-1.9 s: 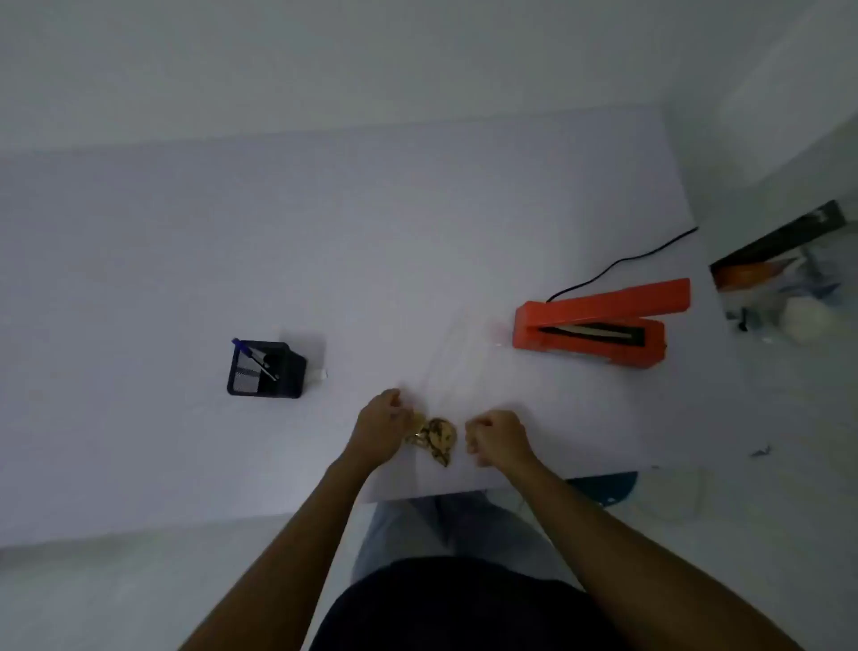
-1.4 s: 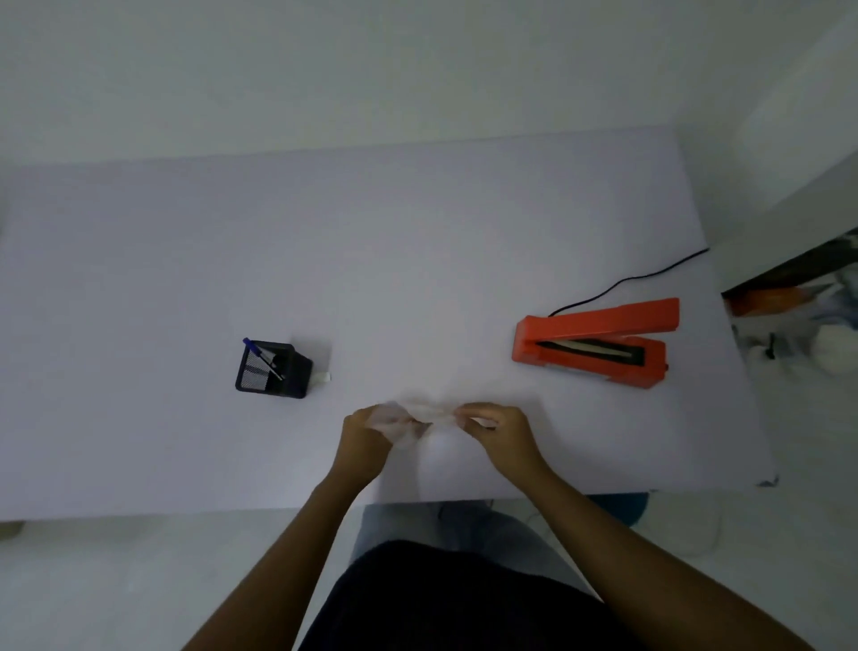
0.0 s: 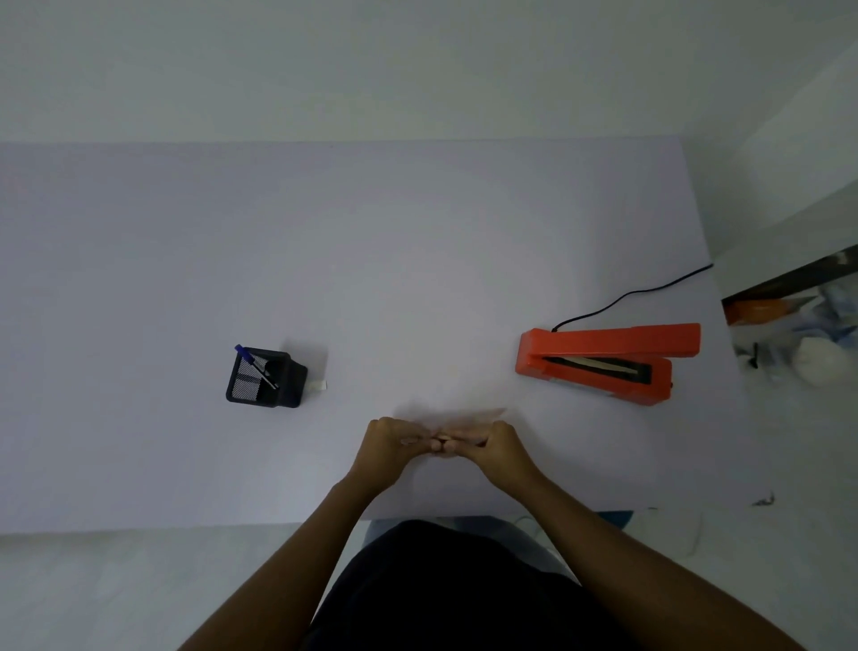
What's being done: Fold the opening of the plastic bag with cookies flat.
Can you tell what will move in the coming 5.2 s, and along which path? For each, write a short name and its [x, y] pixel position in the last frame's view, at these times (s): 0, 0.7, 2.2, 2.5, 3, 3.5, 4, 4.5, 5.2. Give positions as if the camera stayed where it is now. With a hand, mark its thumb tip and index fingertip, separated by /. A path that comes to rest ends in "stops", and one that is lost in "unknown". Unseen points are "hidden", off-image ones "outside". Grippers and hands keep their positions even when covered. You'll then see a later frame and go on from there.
clear plastic bag with cookies: [442, 435] [439, 405] [439, 436] [440, 438] [441, 432] [442, 425] [440, 431] [441, 442] [449, 422]
left hand: [436, 443]/[436, 442] [414, 422]/[427, 428] [416, 448]/[398, 462] [411, 450]/[407, 449] [463, 482]/[442, 466] [481, 510]/[452, 448] [483, 515]/[454, 451] [482, 516]/[452, 450] [484, 511]/[459, 449]
right hand: [447, 445]/[444, 431] [457, 429]/[450, 429] [458, 455]/[468, 466] [460, 455]/[475, 474] [461, 453]/[475, 472] [456, 418]/[440, 433] [465, 336]/[450, 350] [422, 408]/[406, 421] [443, 315]/[432, 330]

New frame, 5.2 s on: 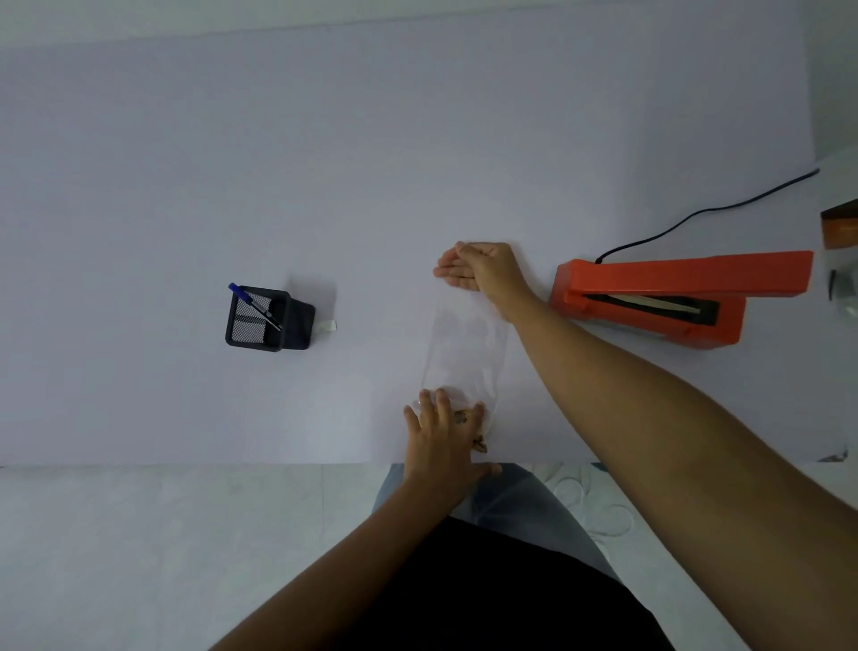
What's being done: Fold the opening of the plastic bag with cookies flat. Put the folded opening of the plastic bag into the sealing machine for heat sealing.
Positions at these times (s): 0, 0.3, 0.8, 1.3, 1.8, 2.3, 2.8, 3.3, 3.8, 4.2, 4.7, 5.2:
clear plastic bag with cookies: [464, 369] [456, 378] [458, 373] [459, 376] [460, 369] [457, 369] [463, 370] [457, 369] [456, 367] [463, 364] [511, 338] [587, 374]
left hand: [500, 463]/[475, 397] [495, 463]/[474, 403] [499, 469]/[478, 401] [500, 472]/[480, 404] [500, 469]/[479, 400] [500, 471]/[479, 399] [501, 472]/[481, 402] [502, 473]/[480, 402] [500, 464]/[480, 399] [456, 356]/[420, 359] [482, 320]/[491, 336] [571, 360]/[573, 378]
right hand: [458, 248]/[445, 266] [459, 325]/[443, 340] [478, 308]/[463, 322] [461, 291]/[443, 304] [443, 261]/[428, 279] [473, 362]/[452, 380] [499, 284]/[482, 291] [485, 351]/[504, 328] [466, 337]/[470, 336] [486, 332]/[481, 337] [541, 324]/[537, 326] [601, 392]/[597, 391]

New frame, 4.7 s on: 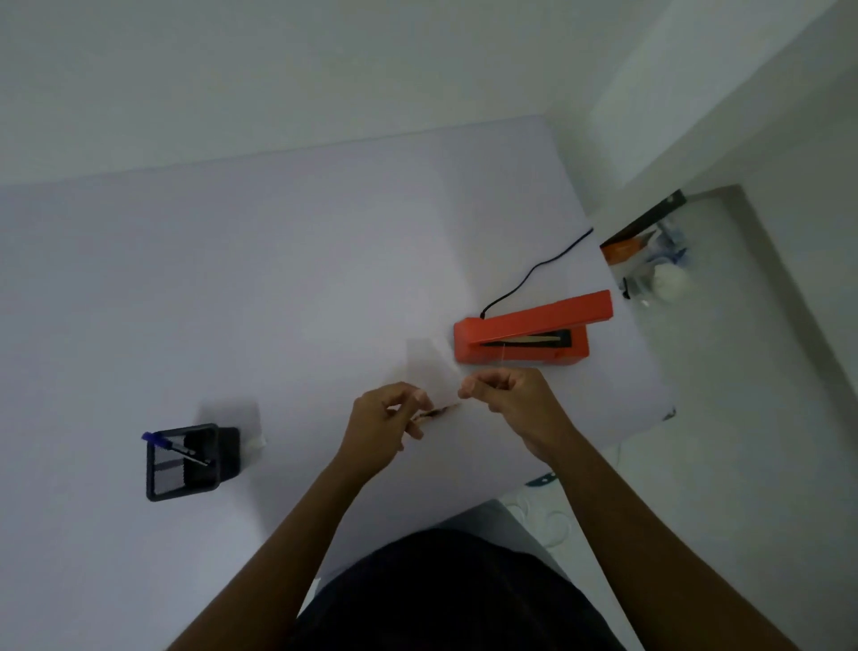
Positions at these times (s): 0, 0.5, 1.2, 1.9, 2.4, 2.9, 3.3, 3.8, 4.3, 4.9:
clear plastic bag with cookies: [445, 399] [508, 409] [545, 379] [531, 382] stops
left hand: [417, 391]/[428, 402] [494, 401]/[499, 415] [520, 368]/[530, 376] [514, 350]/[515, 363] [510, 346]/[516, 360] [511, 347]/[513, 357] [511, 348]/[513, 358] [509, 347]/[514, 353] [507, 349]/[510, 355] [505, 348]/[505, 365]
right hand: [466, 381]/[463, 383] [523, 419]/[519, 419] [567, 376]/[554, 386] [556, 355]/[545, 362] [550, 353]/[544, 358] [550, 352]/[548, 358] [552, 352]/[549, 358] [553, 351]/[545, 359] [555, 348]/[546, 358] [622, 283]/[615, 305]

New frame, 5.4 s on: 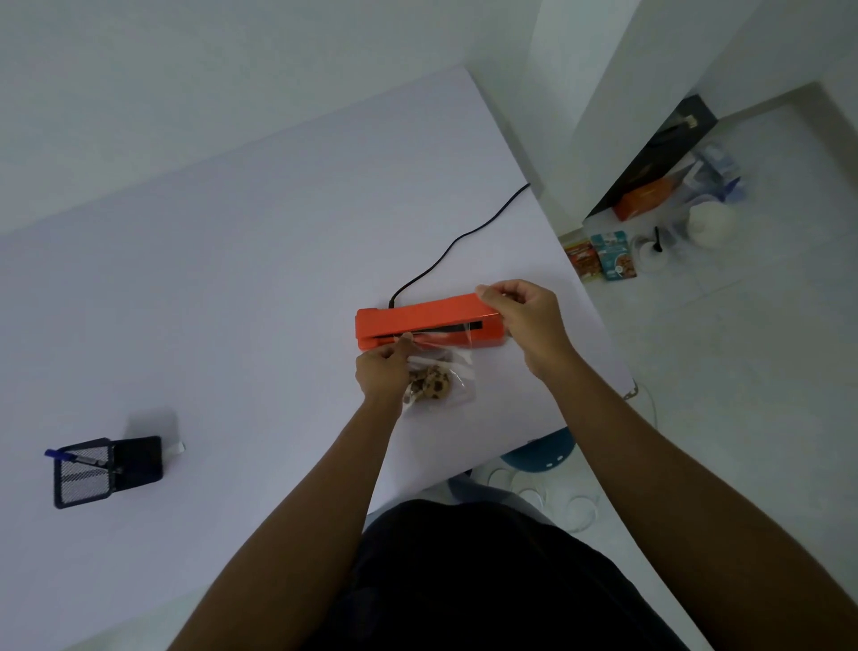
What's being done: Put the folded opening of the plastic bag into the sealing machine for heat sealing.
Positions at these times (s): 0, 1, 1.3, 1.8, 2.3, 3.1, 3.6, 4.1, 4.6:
clear plastic bag with cookies: [438, 370] [438, 370] [438, 371] [439, 371] [437, 372] [434, 368] [434, 365] [446, 358] [396, 379]
left hand: [409, 335]/[409, 362] [407, 340]/[410, 363] [408, 340]/[411, 363] [408, 342]/[411, 360] [407, 336]/[412, 357] [406, 333]/[407, 346] [398, 338]/[404, 340] [424, 320]/[431, 324] [347, 360]/[361, 358]
right hand: [479, 287]/[485, 295] [487, 299]/[499, 313] [487, 299]/[499, 314] [488, 298]/[499, 317] [481, 289]/[489, 301] [479, 319]/[482, 295] [490, 337]/[498, 309] [489, 335]/[498, 313] [448, 395]/[436, 378]

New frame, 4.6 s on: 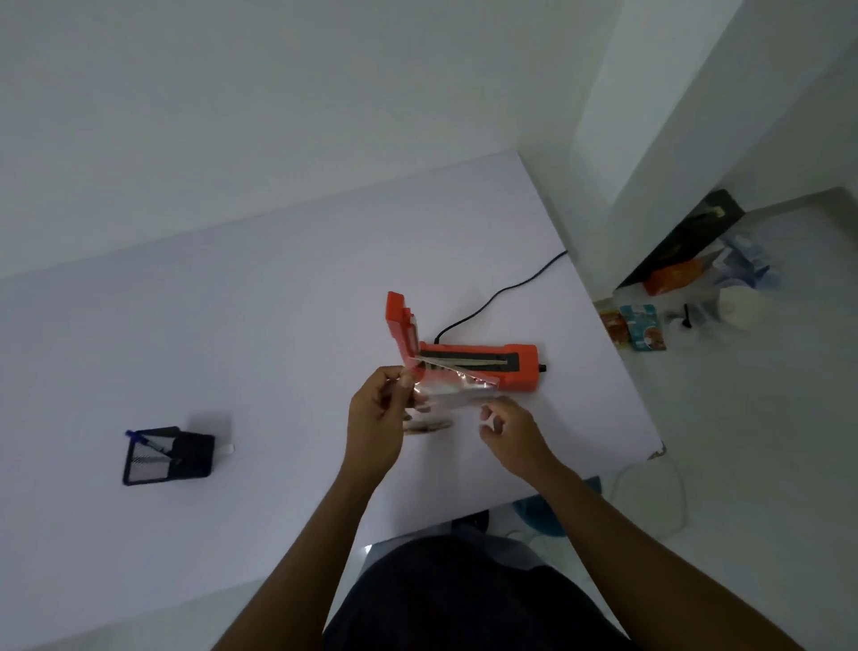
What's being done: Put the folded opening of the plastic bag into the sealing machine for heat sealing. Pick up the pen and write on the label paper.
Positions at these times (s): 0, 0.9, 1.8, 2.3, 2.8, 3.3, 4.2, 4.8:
clear plastic bag with cookies: [442, 400] [322, 424] stops
blue marker pen: [150, 444] [150, 444] [150, 444] [148, 444] [136, 422] [164, 424] [228, 384] [213, 447]
small blue pen cap: hidden hidden hidden hidden [198, 376] [168, 433] hidden hidden
black mesh pen holder: [169, 456] [169, 456] [169, 456] [160, 455] [138, 438] [124, 419] stops
left hand: [404, 377]/[415, 377] [244, 408]/[276, 415] [150, 464]/[151, 463] [122, 468]/[131, 466] [101, 456]/[105, 473] [82, 424]/[86, 425] [113, 462]/[112, 482] [140, 467]/[148, 474]
right hand: [482, 428]/[472, 410] [351, 434]/[348, 428] [243, 436]/[242, 438] [147, 466]/[147, 460] [133, 432]/[125, 399] [149, 398]/[122, 432] [212, 367]/[192, 390] [197, 433]/[176, 457]

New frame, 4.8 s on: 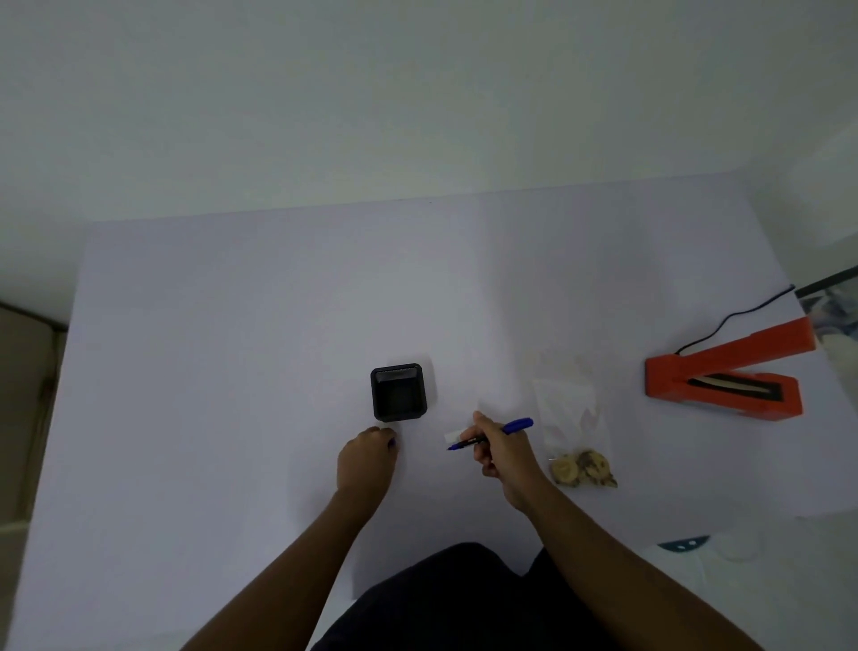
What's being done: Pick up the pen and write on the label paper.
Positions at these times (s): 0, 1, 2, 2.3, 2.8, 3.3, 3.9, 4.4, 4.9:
blue marker pen: [491, 434] [502, 425] [475, 455] [476, 452] [475, 446] stops
black mesh pen holder: [398, 392] [425, 382] stops
left hand: [387, 440]/[388, 448] [453, 438]/[449, 441] [449, 444]/[450, 449] [443, 444]/[444, 449] [443, 445]/[444, 449] [448, 444]/[446, 454] stops
right hand: [477, 417]/[461, 440] [484, 407]/[474, 411] [455, 434]/[454, 443] [453, 430]/[454, 446] [461, 433]/[458, 451] [464, 432]/[463, 453] [470, 433]/[467, 452] [474, 432]/[473, 454] [467, 434]/[466, 453]

